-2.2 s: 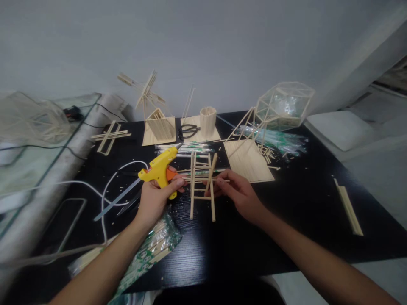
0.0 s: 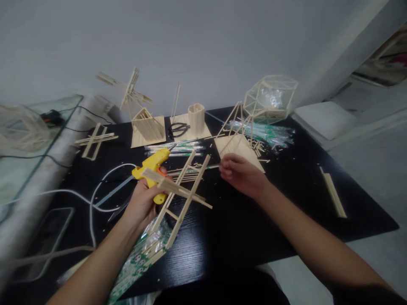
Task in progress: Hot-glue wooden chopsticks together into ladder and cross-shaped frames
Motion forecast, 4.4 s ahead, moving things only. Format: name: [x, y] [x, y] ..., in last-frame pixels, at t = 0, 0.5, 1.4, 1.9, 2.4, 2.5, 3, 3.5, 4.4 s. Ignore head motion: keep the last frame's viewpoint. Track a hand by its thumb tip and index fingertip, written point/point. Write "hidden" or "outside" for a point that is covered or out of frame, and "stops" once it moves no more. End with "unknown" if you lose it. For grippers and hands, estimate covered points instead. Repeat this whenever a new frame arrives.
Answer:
yellow hot glue gun: [153, 167] [153, 166] [156, 171] [161, 173] [160, 172] [158, 172] [153, 170] [145, 168] [145, 168]
chopstick ladder-and-cross frame: [181, 192] [181, 191] [189, 194] [192, 200] [191, 200] [191, 199] [188, 192] [183, 189] [182, 186]
wooden base with triangular stick supports: [238, 147] [238, 147] [238, 147] [238, 147] [238, 147] [238, 147] [238, 147] [238, 147] [239, 163]
left hand: [172, 182]/[165, 173] [171, 182]/[165, 172] [179, 191]/[172, 177] [183, 193]/[178, 183] [180, 195]/[176, 182] [179, 195]/[174, 181] [178, 184]/[172, 183] [173, 180]/[166, 182] [171, 180]/[165, 177]
right hand: [227, 164]/[226, 159] [246, 146]/[250, 142] [216, 167]/[212, 159] [205, 179]/[209, 180] [213, 158]/[220, 169] [225, 146]/[234, 165] [236, 157]/[244, 156] [236, 149]/[250, 139] [240, 189]/[248, 166]

